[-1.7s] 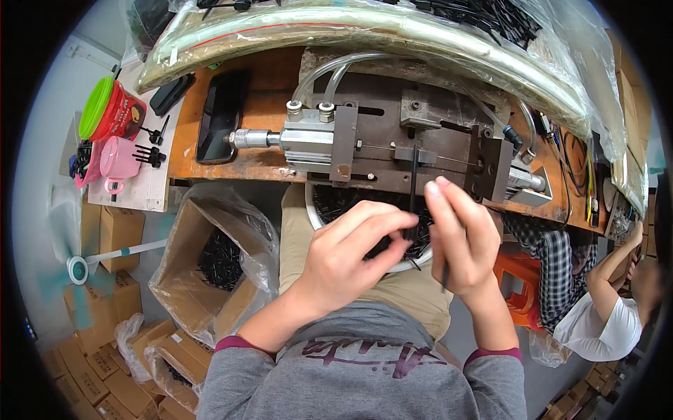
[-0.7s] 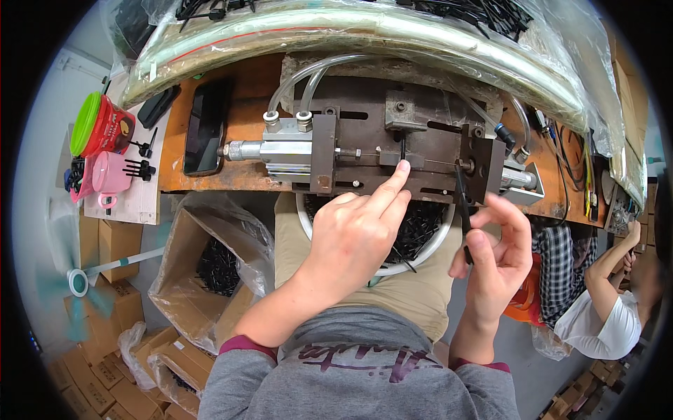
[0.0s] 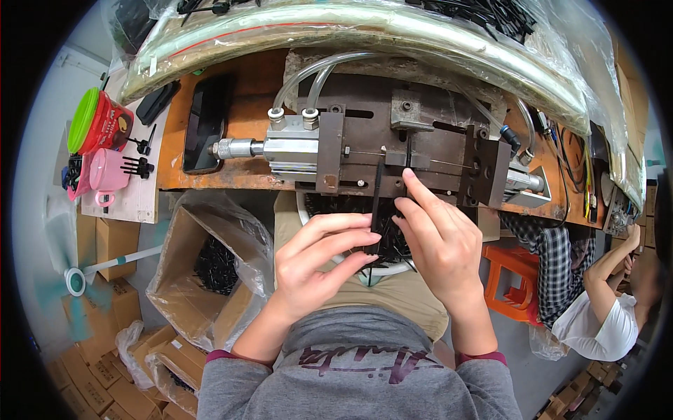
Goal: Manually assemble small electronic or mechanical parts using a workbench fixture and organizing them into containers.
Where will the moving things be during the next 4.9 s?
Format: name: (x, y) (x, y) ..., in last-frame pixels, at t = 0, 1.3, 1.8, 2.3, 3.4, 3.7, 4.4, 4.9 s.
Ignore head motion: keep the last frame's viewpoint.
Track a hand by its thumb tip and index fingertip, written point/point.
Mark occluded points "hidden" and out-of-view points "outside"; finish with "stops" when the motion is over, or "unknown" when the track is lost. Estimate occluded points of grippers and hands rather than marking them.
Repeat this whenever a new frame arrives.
bunch of black plastic pins: hidden hidden hidden hidden hidden (465, 3) (520, 0) (557, 29)
left hand: (365, 257)/(371, 236) (312, 210)/(302, 196) (305, 212)/(295, 206) (304, 222)/(287, 204) (344, 261)/(338, 234) (341, 260)/(337, 235) (348, 264)/(345, 237) (356, 269)/(353, 241)
right hand: (408, 219)/(409, 204) (369, 263)/(357, 253) (378, 237)/(363, 226) (384, 244)/(372, 226) (470, 10)/outside (465, 4)/outside outside (537, 16)/(521, 20)

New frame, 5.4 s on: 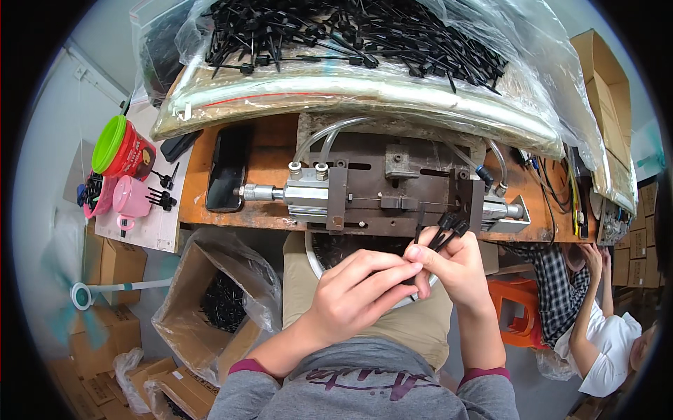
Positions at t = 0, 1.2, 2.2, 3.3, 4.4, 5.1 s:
bunch of black plastic pins: (436, 239) (443, 260) (439, 249) (401, 254) (392, 262) (388, 266)
left hand: (407, 290)/(415, 265) (381, 240)/(388, 228) (388, 289)/(401, 279) (366, 281)/(370, 269) (352, 272)/(357, 259) (379, 280)/(386, 268)
right hand: (410, 250)/(409, 257) (434, 257)/(421, 262) (431, 250)/(414, 253) (399, 263)/(383, 268) (384, 281)/(382, 281) (381, 284)/(380, 285)

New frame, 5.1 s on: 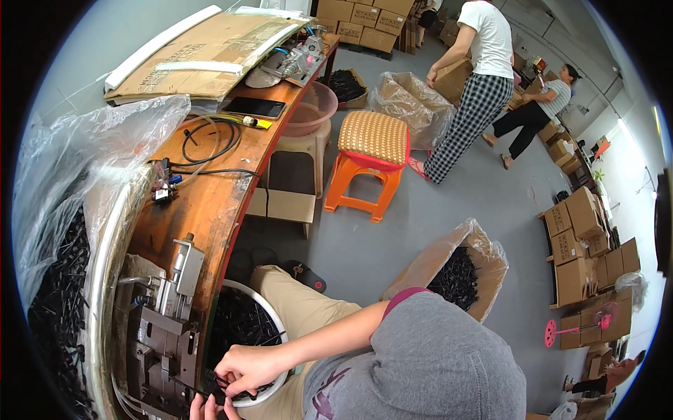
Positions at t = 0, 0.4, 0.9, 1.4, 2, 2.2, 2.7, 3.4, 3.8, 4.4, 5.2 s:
bunch of black plastic pins: (219, 382) (217, 386) (218, 389) (219, 390) (219, 390) (220, 390) (222, 391) (251, 378) (243, 374) (239, 370) (225, 378)
left hand: (222, 400)/(210, 396) (219, 401)/(206, 399) (219, 402)/(205, 400) (218, 403)/(206, 403) (217, 405)/(206, 404) (217, 405)/(206, 404) (217, 405)/(205, 404) (217, 392)/(198, 388) (214, 376)/(199, 373) (206, 375)/(191, 371) (234, 394)/(209, 386)
right hand: (232, 393)/(236, 390) (234, 395)/(238, 391) (238, 398)/(240, 392) (240, 399)/(241, 393) (239, 402)/(242, 396) (240, 403)/(243, 396) (241, 403)/(245, 396) (250, 393)/(254, 387) (252, 391)/(251, 385) (247, 385)/(242, 382) (220, 370)/(199, 371)

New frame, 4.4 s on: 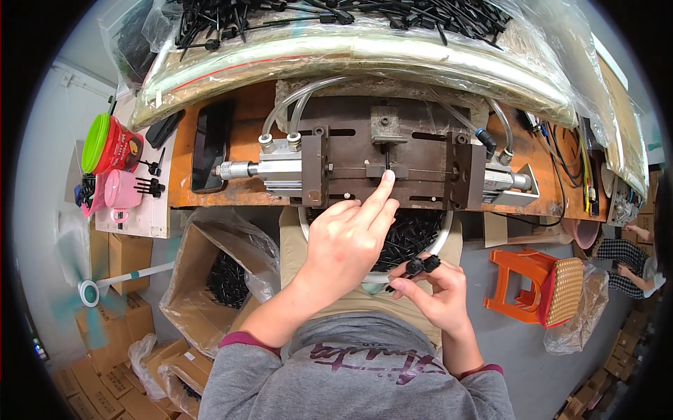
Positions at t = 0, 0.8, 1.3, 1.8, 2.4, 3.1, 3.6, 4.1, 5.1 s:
bunch of black plastic pins: (414, 271) (418, 269) (457, 259) (439, 229) (394, 170) hidden hidden hidden hidden
black plastic pin: hidden (408, 273) (389, 168) (387, 163) hidden hidden hidden hidden hidden
left hand: (385, 222)/(388, 205) (404, 287)/(413, 259) (386, 226)/(388, 209) (383, 222)/(386, 204) (379, 290)/(381, 276) (400, 259)/(403, 238) (348, 271)/(334, 248) (338, 268)/(322, 254) (347, 257)/(332, 246)
right hand: (395, 281)/(397, 275) (419, 255)/(418, 234) (432, 291)/(457, 229) (409, 267)/(432, 248) (396, 226)/(398, 211) (404, 201)/(405, 185) (353, 265)/(352, 254) (378, 247)/(370, 236) (306, 325)/(286, 317)

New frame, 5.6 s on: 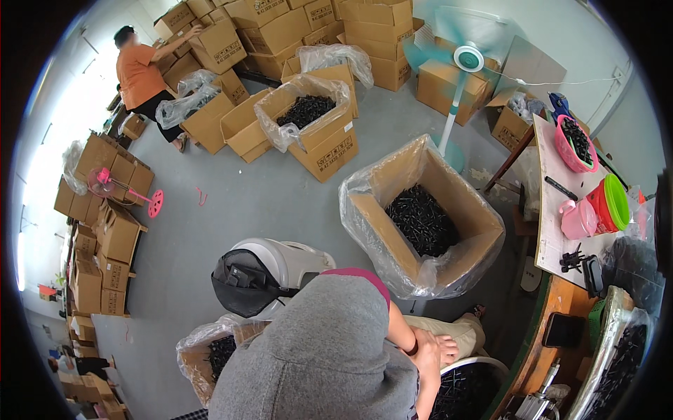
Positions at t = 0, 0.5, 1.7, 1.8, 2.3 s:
left hand: (434, 371)/(449, 364) (438, 369)/(451, 361) (436, 358)/(449, 353) stops
right hand: (404, 347)/(418, 325) (379, 328)/(394, 300) (391, 317)/(420, 304) (388, 313)/(419, 298) (393, 325)/(423, 312)

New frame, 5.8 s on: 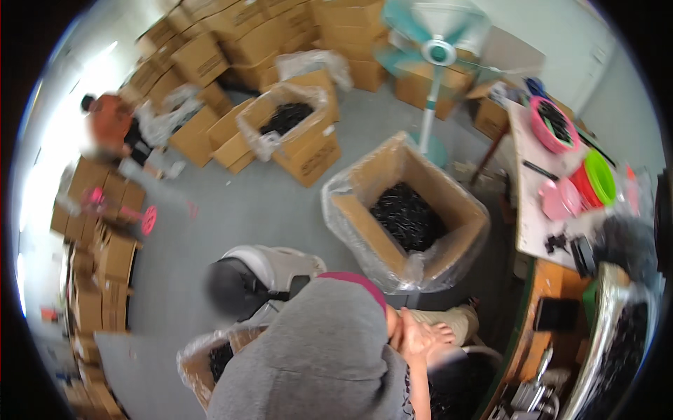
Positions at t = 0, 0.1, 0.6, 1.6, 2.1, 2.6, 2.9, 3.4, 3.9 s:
right hand: (391, 326)/(402, 311) (388, 327)/(398, 313) (397, 337)/(404, 340) unknown

